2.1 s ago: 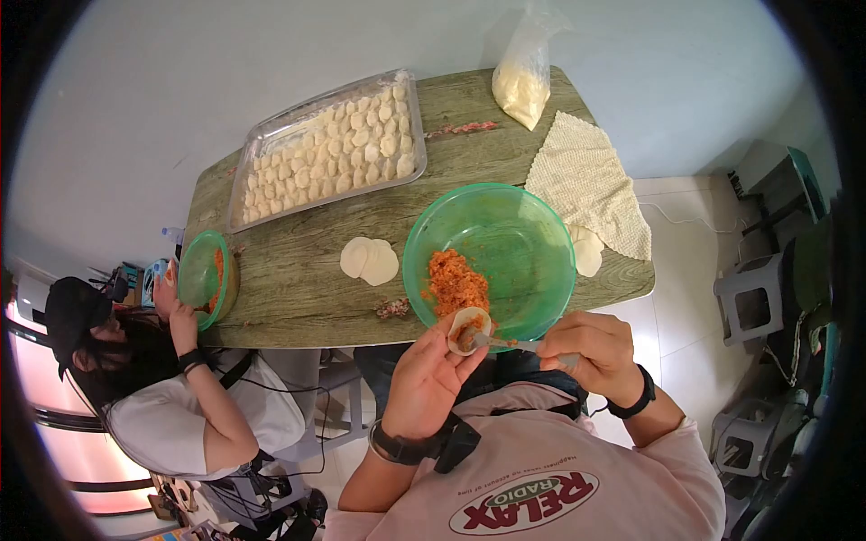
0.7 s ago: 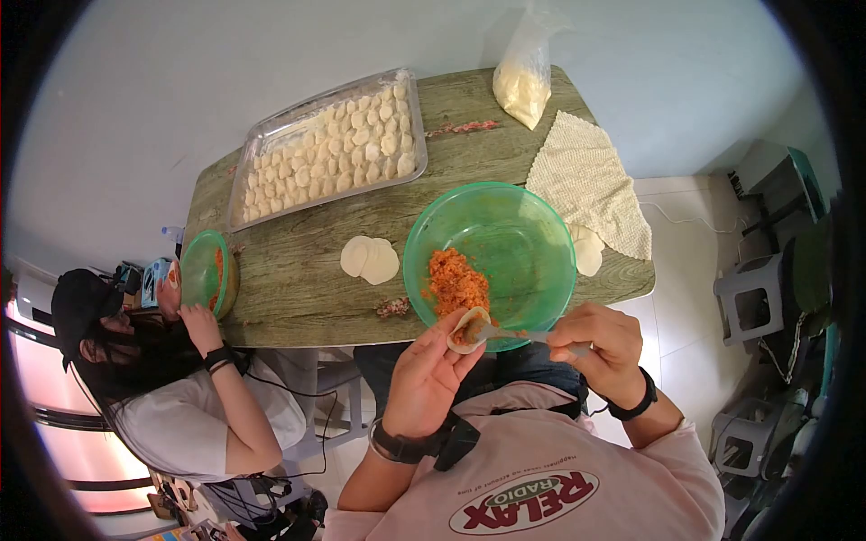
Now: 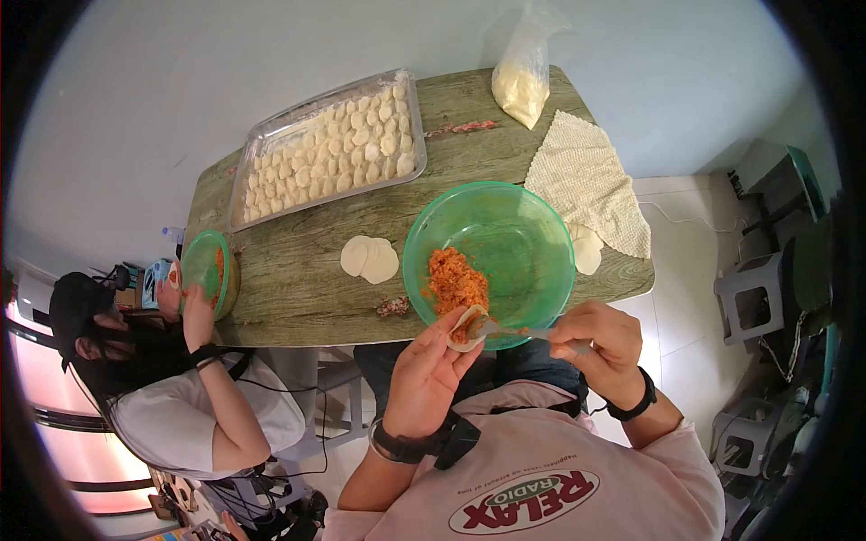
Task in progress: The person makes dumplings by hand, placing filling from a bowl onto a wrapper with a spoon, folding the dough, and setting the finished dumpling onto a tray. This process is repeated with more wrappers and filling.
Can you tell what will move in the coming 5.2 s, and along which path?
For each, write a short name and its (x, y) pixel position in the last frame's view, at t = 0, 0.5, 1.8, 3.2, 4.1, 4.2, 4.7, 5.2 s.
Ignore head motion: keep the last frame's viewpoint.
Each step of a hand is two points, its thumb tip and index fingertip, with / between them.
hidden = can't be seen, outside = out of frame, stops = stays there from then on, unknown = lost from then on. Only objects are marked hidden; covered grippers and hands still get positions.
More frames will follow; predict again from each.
dumpling wrapper with filling: (467, 329) (455, 326) (492, 366) (495, 377) (496, 382) (497, 382) (495, 379) (508, 380)
metal spoon: (528, 333) (524, 308) (506, 328) stops
left hand: (439, 334)/(461, 310) (460, 350)/(449, 306) (477, 381)/(482, 354) (486, 386)/(491, 364) (493, 392)/(493, 368) (499, 391)/(495, 370) (492, 387)/(491, 365) (487, 384)/(488, 374)
right hand: (549, 354)/(556, 337) (544, 327)/(550, 311) (505, 382)/(506, 352) (515, 370)/(518, 362) (512, 375)/(513, 369) (511, 374)/(510, 370) (510, 383)/(514, 370) (528, 379)/(533, 374)

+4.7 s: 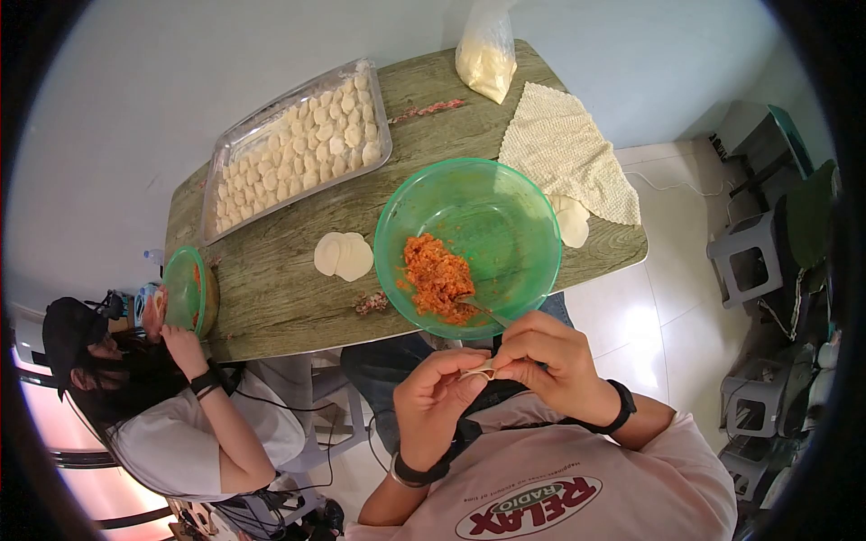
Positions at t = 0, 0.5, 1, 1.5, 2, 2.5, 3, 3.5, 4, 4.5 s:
dumpling wrapper with filling: (482, 372) (496, 372) (500, 387) (500, 392) (499, 389) (496, 388) (484, 380) (489, 384) (491, 384) (497, 386)
left hand: (480, 381)/(477, 356) (472, 379)/(473, 367) (477, 388)/(474, 380) (483, 395)/(479, 385) (488, 394)/(479, 384) (483, 387)/(479, 381) (471, 376)/(464, 370) (479, 379)/(472, 376) (481, 382)/(474, 376) (488, 384)/(484, 379)
right hand: (499, 376)/(501, 361) (519, 370)/(523, 363) (519, 385)/(521, 376) (516, 391)/(520, 380) (514, 381)/(518, 375) (506, 386)/(508, 373) (501, 386)/(502, 373) (503, 383)/(507, 372) stops

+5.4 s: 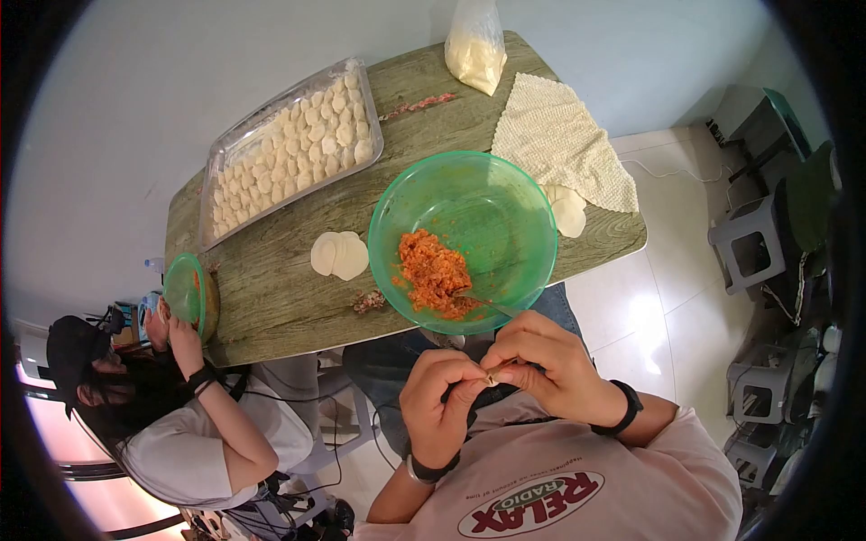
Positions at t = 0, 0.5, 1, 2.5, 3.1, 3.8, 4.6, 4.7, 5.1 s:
dumpling wrapper with filling: (492, 377) (494, 375) (495, 376) (501, 376) (494, 384) (489, 378) (482, 380) (480, 382) (466, 394)
left hand: (484, 375)/(475, 372) (492, 378)/(479, 371) (484, 381)/(469, 366) (479, 383)/(470, 374) (477, 383)/(470, 379) (469, 378)/(466, 377) (490, 401)/(475, 363) (492, 402)/(466, 340) (435, 392)/(482, 322)
right hand: (497, 375)/(495, 364) (499, 371)/(504, 364) (492, 395)/(487, 362) (505, 389)/(499, 362) (510, 385)/(501, 373) (509, 374)/(502, 363) (508, 368)/(500, 364) (510, 369)/(500, 367) (486, 384)/(476, 381)

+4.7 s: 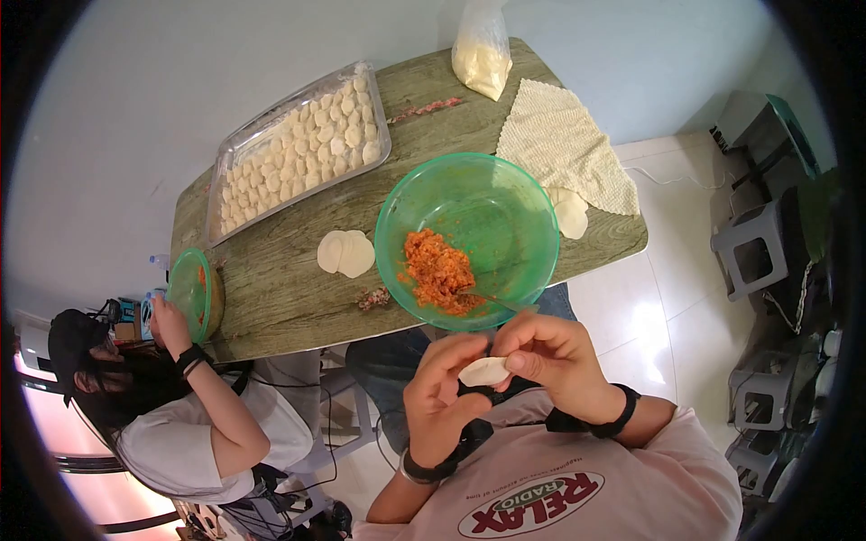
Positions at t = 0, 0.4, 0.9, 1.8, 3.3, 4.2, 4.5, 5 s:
dumpling wrapper with filling: (483, 372) (469, 384) (458, 379) (446, 386) (487, 333) (202, 63) (214, 62) hidden
left hand: (495, 392)/(470, 331) (439, 378)/(485, 314) (426, 362)/(468, 329) (416, 357)/(468, 344) (498, 351)/(483, 306) (190, 55)/(205, 56) (206, 55)/(214, 60) (283, 127)/(277, 129)
right hand: (512, 359)/(502, 358) (488, 374)/(479, 371) (473, 373)/(465, 361) (432, 356)/(413, 366) (537, 276)/(451, 284) (601, 225)/(621, 208) (600, 228)/(619, 211) (594, 220)/(609, 207)

